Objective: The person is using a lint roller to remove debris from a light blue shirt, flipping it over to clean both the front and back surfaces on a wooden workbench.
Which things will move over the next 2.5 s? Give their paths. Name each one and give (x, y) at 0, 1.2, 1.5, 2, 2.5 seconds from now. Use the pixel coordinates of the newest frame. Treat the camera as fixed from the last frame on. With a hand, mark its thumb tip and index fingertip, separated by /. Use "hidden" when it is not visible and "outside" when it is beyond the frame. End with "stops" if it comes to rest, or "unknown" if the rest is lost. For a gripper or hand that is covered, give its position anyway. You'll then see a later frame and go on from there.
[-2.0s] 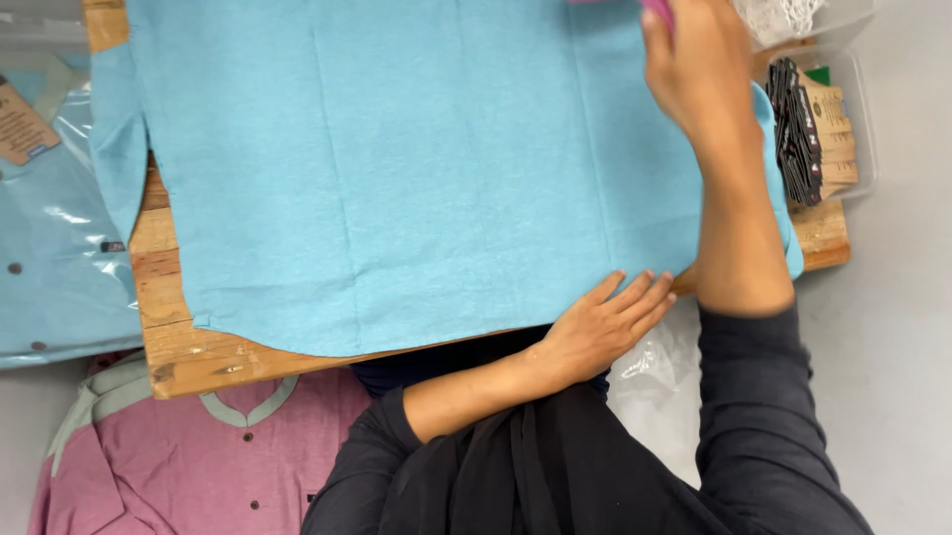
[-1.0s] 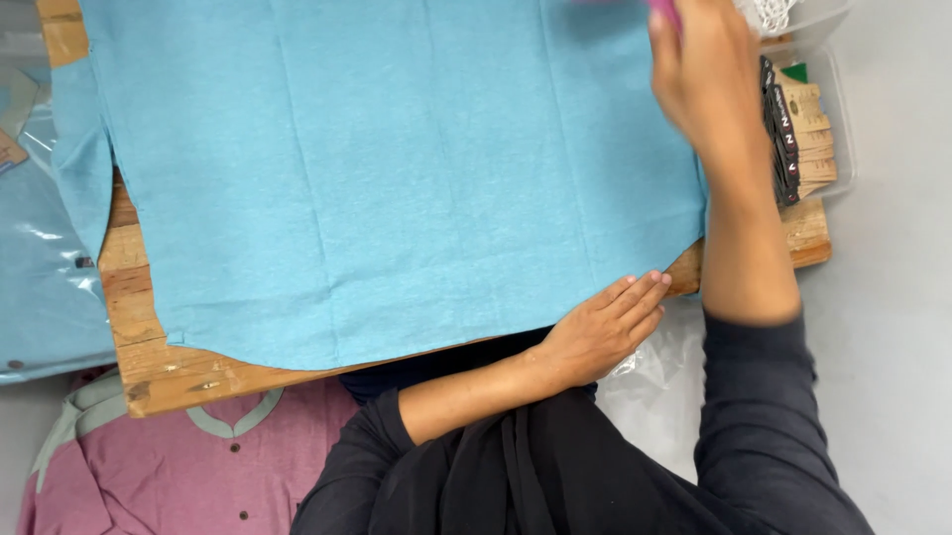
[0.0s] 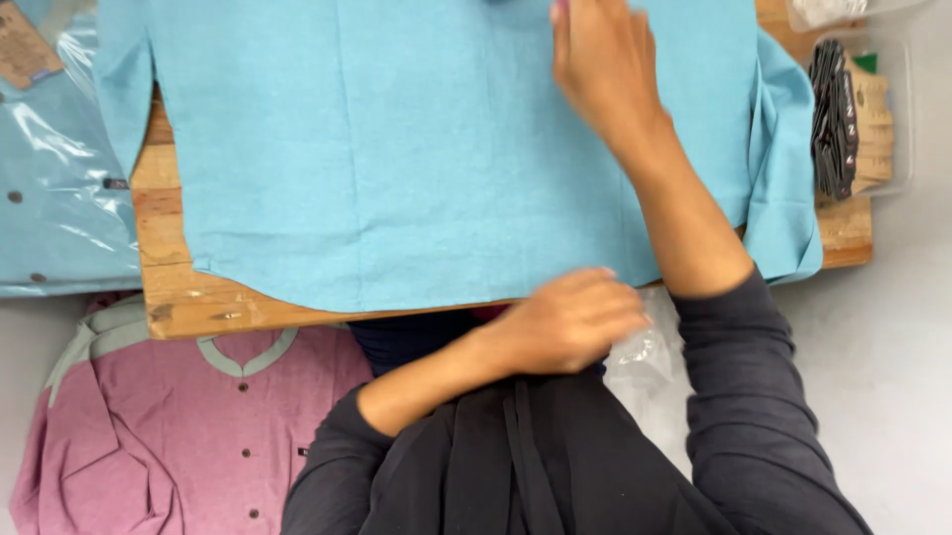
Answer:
pink lint roller: (559, 6) (619, 278) (547, 255) (779, 220) (639, 112)
left hand: (621, 324)/(643, 324) (421, 223)/(427, 167) (430, 225)/(439, 173) (421, 233)/(455, 185) (477, 245)/(460, 184)
right hand: (568, 7)/(574, 13) (652, 337)/(637, 303) (609, 275)/(593, 260) (811, 224)/(791, 211) (691, 124)/(670, 100)

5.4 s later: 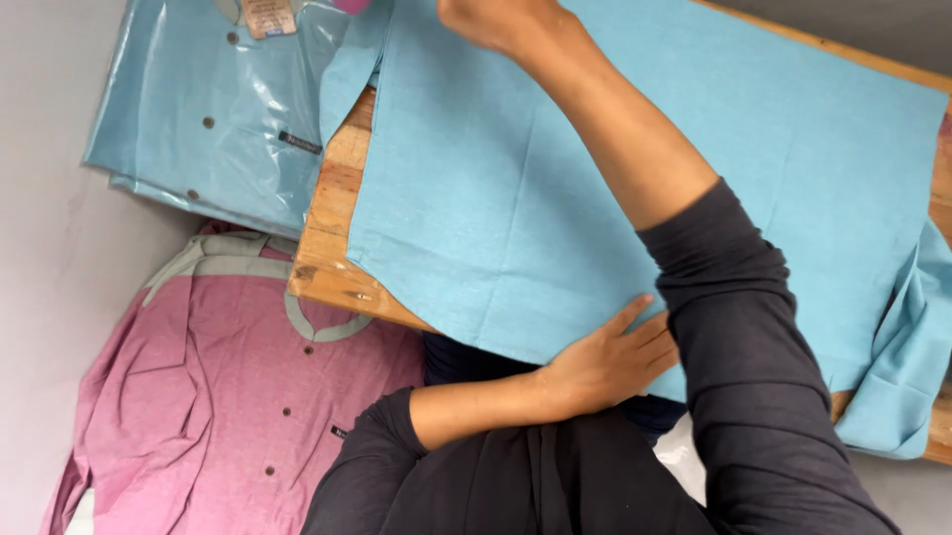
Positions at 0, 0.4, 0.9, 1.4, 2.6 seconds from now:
pink lint roller: hidden (609, 232) (478, 231) (553, 285) (704, 374)
left hand: (637, 392)/(677, 347) (640, 420)/(660, 403) (310, 260)/(318, 236) (364, 247)/(343, 256) (366, 230)/(335, 245)

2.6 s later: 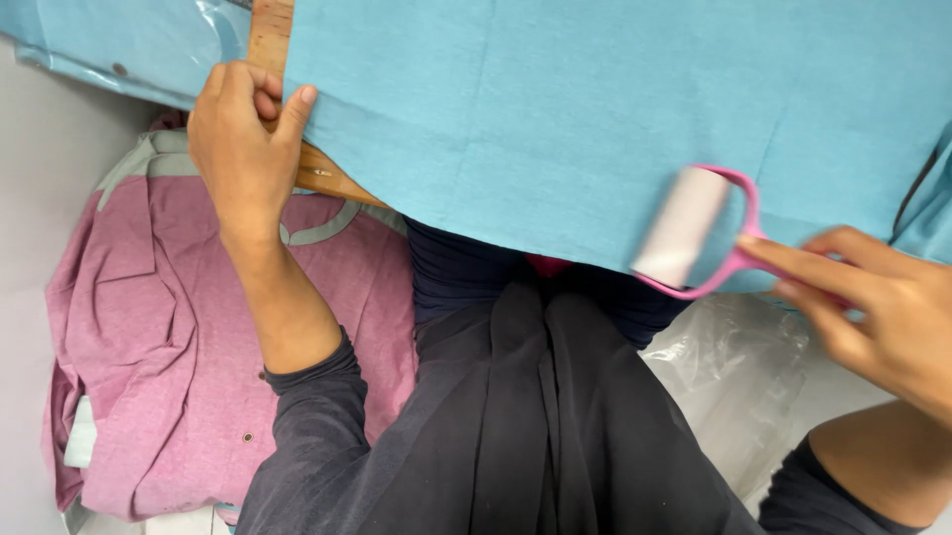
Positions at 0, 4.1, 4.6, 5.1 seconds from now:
pink lint roller: (707, 238) hidden (900, 216) outside
left hand: (310, 84)/(275, 104) outside outside outside
right hand: (776, 271)/(737, 233) outside (886, 294)/(920, 241) outside

